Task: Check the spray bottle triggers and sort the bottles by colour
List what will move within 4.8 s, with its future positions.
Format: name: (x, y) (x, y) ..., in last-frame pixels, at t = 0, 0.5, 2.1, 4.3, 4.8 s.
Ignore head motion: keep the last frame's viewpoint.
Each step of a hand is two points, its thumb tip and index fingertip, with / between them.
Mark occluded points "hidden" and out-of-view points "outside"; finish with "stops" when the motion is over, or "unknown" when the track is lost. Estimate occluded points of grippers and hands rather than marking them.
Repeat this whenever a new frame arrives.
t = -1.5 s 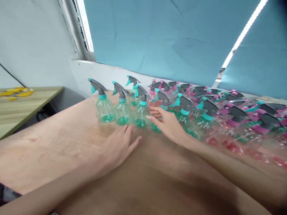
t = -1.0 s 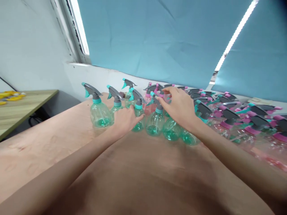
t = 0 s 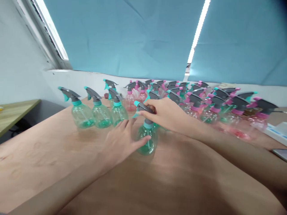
green spray bottle with grey and teal trigger: (147, 134) (196, 141) (206, 129) (206, 129) hidden
left hand: (148, 135)/(137, 120) (197, 157)/(186, 130) (184, 161)/(177, 137) (182, 159)/(180, 141) (181, 158)/(181, 142)
right hand: (140, 112)/(151, 116) (201, 143)/(187, 115) (198, 120)/(203, 127) (198, 118)/(196, 123) unknown

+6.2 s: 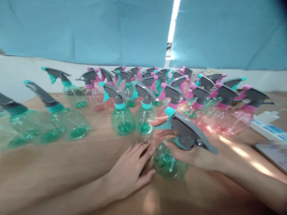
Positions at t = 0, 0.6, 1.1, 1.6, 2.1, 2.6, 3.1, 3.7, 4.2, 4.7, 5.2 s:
green spray bottle with grey and teal trigger: (175, 151) (176, 148) (177, 148) (178, 148) (176, 145) (176, 145) (176, 157) (168, 164) (171, 159) (173, 155) (174, 156)
left hand: (152, 171)/(155, 151) (151, 170)/(156, 150) (151, 170)/(156, 150) (151, 170)/(155, 150) (152, 169)/(155, 151) (152, 169)/(156, 151) (161, 187)/(160, 147) (165, 194)/(163, 145) (156, 189)/(155, 148) (150, 177)/(150, 148) (151, 176)/(150, 150)
right hand: (165, 142)/(156, 144) (169, 139)/(169, 148) (170, 140)/(171, 146) (171, 136)/(169, 137) (164, 134)/(157, 120) (165, 136)/(157, 113) (161, 150)/(149, 129) (154, 160)/(142, 131) unknown

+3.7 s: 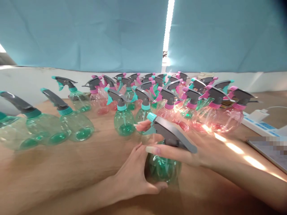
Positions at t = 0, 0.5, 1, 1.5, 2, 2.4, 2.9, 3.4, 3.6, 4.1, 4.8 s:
green spray bottle with grey and teal trigger: (165, 156) (168, 152) (170, 148) (172, 151) (170, 147) (168, 147) (168, 146) (168, 147) (168, 146) (168, 146) (169, 149)
left hand: (165, 186)/(161, 141) (157, 183)/(154, 146) (151, 173)/(150, 147) (152, 172)/(151, 148) (151, 171)/(151, 147) (151, 168)/(151, 147) (151, 167)/(152, 147) (149, 167)/(151, 148) (150, 167)/(150, 148) (149, 167)/(150, 147) (149, 164)/(151, 147)

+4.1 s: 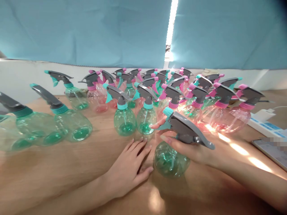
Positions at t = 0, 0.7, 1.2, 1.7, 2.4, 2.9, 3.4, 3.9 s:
green spray bottle with grey and teal trigger: (174, 150) (176, 153) (171, 150) (136, 138) (97, 126) (98, 122) stops
left hand: (152, 169)/(152, 148) (151, 166)/(153, 148) (151, 164)/(153, 149) (114, 180)/(118, 159) (78, 195)/(86, 169) (95, 179)/(101, 159) (96, 177)/(101, 159) (105, 172)/(111, 160)
right hand: (165, 137)/(156, 130) (162, 136)/(160, 126) (171, 145)/(167, 118) unknown

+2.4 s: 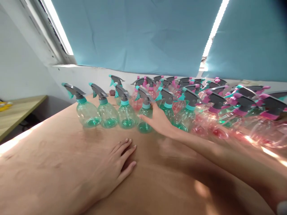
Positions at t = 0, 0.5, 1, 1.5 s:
left hand: (135, 162)/(136, 147) (144, 155)/(145, 142) (145, 154)/(145, 142) (152, 152)/(155, 144)
right hand: (141, 115)/(147, 102) (141, 112)/(147, 99) (151, 117)/(151, 106) (171, 113)/(175, 103)

